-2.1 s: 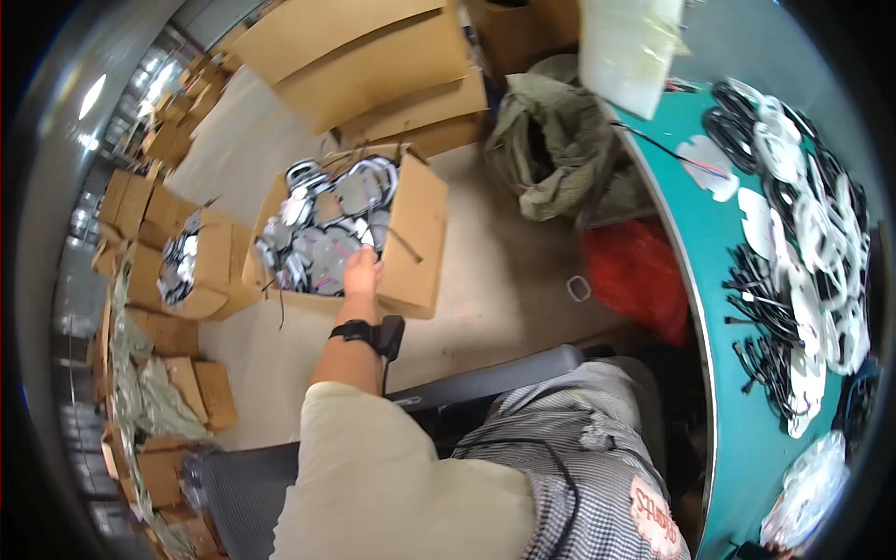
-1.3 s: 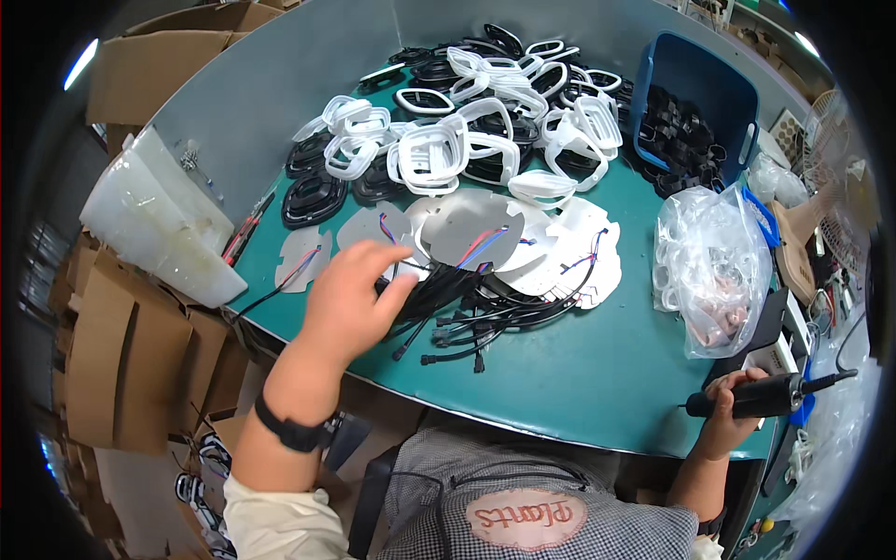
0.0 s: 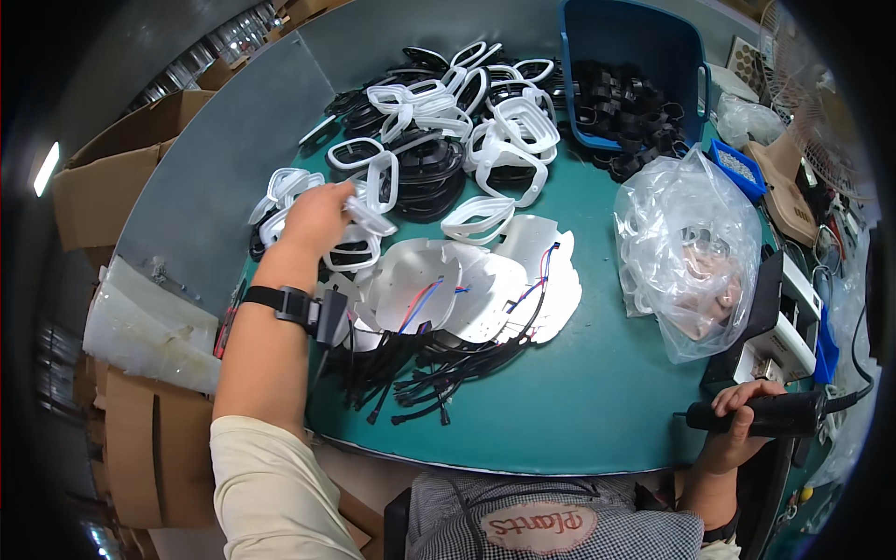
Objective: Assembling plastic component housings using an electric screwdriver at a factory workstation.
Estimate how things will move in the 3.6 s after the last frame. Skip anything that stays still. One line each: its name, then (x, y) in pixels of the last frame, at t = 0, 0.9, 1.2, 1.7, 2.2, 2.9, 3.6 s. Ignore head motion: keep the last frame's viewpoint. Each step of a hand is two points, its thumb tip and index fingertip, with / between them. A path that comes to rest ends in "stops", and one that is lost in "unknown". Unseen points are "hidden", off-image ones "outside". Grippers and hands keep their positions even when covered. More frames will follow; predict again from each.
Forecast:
black electric screwdriver: (759, 414) (759, 411) (763, 409) (759, 429) (760, 430) (761, 426) (760, 436)
black rounded-square housing: (424, 161) (427, 172) (423, 118) (596, 405) stops
white square frame insert: (479, 218) (479, 218) (479, 218) (479, 218) (479, 218) (480, 218) (545, 309)
left hand: (348, 216)/(350, 200) (435, 145)/(423, 127) (354, 71)/(408, 88) (554, 449)/(594, 428) (575, 440)/(588, 412) (467, 231)/(459, 209) (503, 288)/(523, 292)
right hand: (743, 413)/(765, 380) (743, 406)/(763, 376) (748, 406)/(767, 376) (738, 417)/(767, 392) (746, 421)/(769, 391) (749, 419)/(771, 389) (748, 426)/(773, 397)

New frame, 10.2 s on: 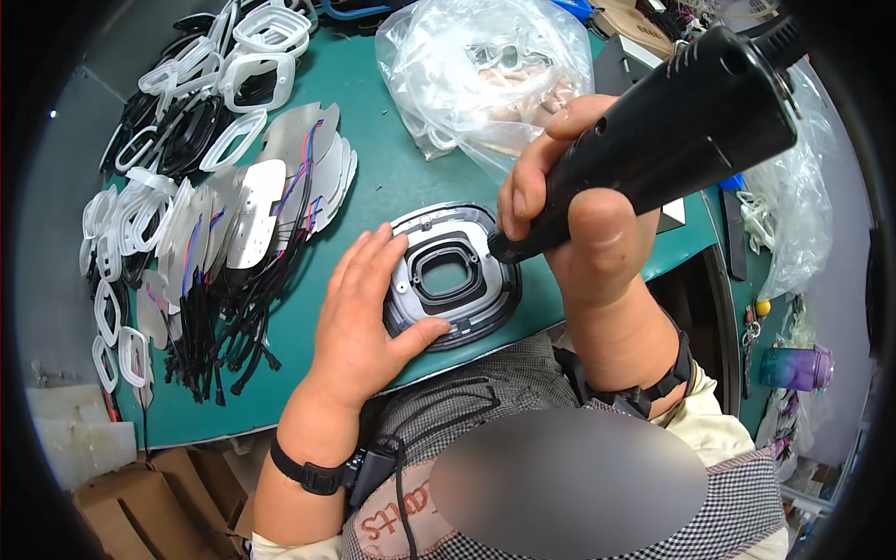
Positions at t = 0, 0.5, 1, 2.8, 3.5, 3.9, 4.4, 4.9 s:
black electric screwdriver: (651, 144) (793, 191) (779, 190) (783, 206) (539, 279) (480, 245) (399, 236) (657, 196)
white square frame insert: (448, 274) (435, 280) (435, 278) (430, 280) (447, 272) (448, 273) stops
right hand: (594, 205)/(551, 106) (834, 194)/(792, 141) (808, 185)/(776, 146) (812, 225)/(779, 161) (680, 427)/(508, 138) (609, 397)/(436, 146) (379, 341)/(361, 149) (770, 253)/(641, 101)

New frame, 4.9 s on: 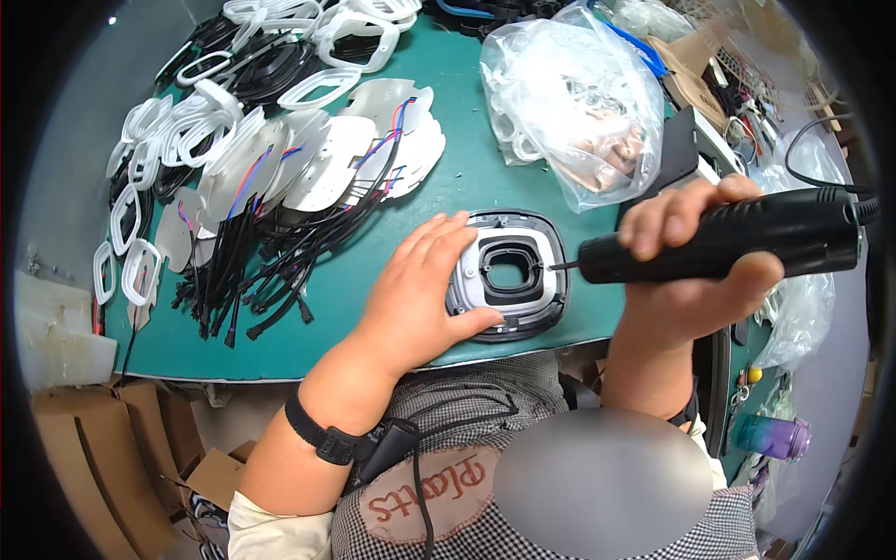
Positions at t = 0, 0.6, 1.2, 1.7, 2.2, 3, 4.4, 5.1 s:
black electric screwdriver: (721, 241) (701, 237) (708, 276) (711, 270) (706, 254) (705, 253) (692, 258) (717, 274)
black rounded-square housing: (507, 274) (504, 260) stops
small clear lens: hidden hidden hidden (576, 88) (490, 210) (509, 255) stops
left hand: (486, 319)/(472, 233) (482, 242)/(479, 181) (569, 108)/(576, 96) (588, 81)/(573, 75) (487, 199)/(475, 197) (492, 287)/(511, 253) (393, 56)/(398, 36) (493, 30)/(488, 24)
right hand: (789, 292)/(723, 172) (669, 256)/(675, 202) (654, 315)/(682, 232) (676, 302)/(680, 234) (697, 287)/(686, 212) (709, 275)/(691, 203) (667, 276)/(682, 230) (692, 295)/(691, 248)

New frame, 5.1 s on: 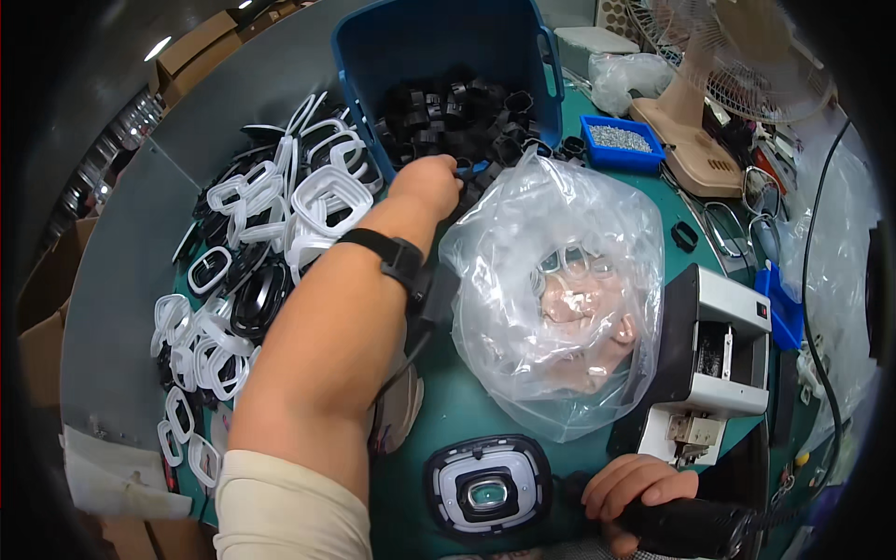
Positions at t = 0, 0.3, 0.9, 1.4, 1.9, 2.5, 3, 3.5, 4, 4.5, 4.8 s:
black electric screwdriver: (672, 522) (668, 504) (659, 517) (655, 518) (647, 512) (644, 508) (506, 444) (504, 448) (498, 456) (497, 460) (488, 458)
small black plastic collar: (459, 174) (431, 241) (489, 490) (488, 483) (486, 482) (488, 481) (477, 490) (476, 486) (473, 483) (480, 482) (483, 482)
left hand: (455, 185)/(451, 175) (410, 266)/(416, 253) (466, 516)/(472, 511) (466, 508)/(470, 503) (476, 501)/(470, 500) (472, 499)/(473, 494) (480, 497)/(471, 462) (478, 494)/(474, 469) (478, 488)/(475, 463) (481, 490)/(480, 467) (495, 498)/(488, 474)
right hand: (632, 549)/(650, 497) (609, 546)/(661, 475) (638, 539)/(674, 453) (641, 540)/(674, 452) (638, 537)/(674, 452) (615, 525)/(662, 442) (516, 489)/(511, 433) (511, 484)/(508, 442) (519, 485)/(506, 456) (519, 482)/(512, 456) (511, 485)/(506, 456)

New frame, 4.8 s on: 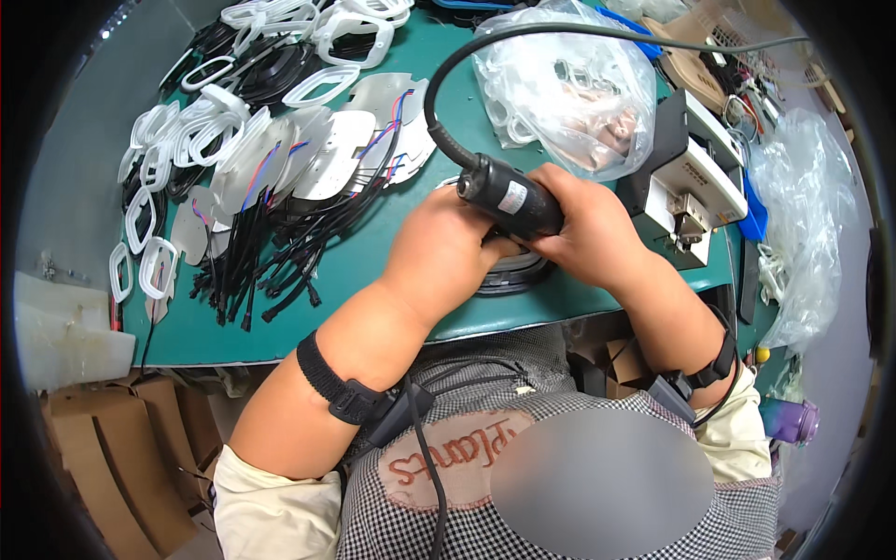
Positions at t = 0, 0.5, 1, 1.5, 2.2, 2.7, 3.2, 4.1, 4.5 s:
black electric screwdriver: (511, 197) (589, 150) (651, 148) (646, 126) (678, 137) (723, 203) (738, 208) (804, 262) (797, 262)
black rounded-square housing: (504, 258) (502, 232) (505, 230) (501, 231) stops
flat LED board with cable: hidden hidden hidden hidden (261, 170) (261, 170) (268, 158) (138, 134) (211, 132)
left hand: (512, 250)/(510, 215) (501, 251)/(512, 202) (497, 249)/(510, 201) (491, 257)/(510, 205) (486, 259)/(491, 204) (372, 196)/(351, 131) (293, 163)/(253, 166) (111, 188)/(150, 114) (220, 205)/(216, 112)
right hand: (529, 236)/(532, 193) (563, 196)/(569, 154) (613, 152)/(619, 112) (612, 125)/(615, 92) (639, 146)/(639, 112) (747, 201)/(730, 141) (749, 206)/(738, 152) (837, 296)/(811, 223) (829, 290)/(803, 221)

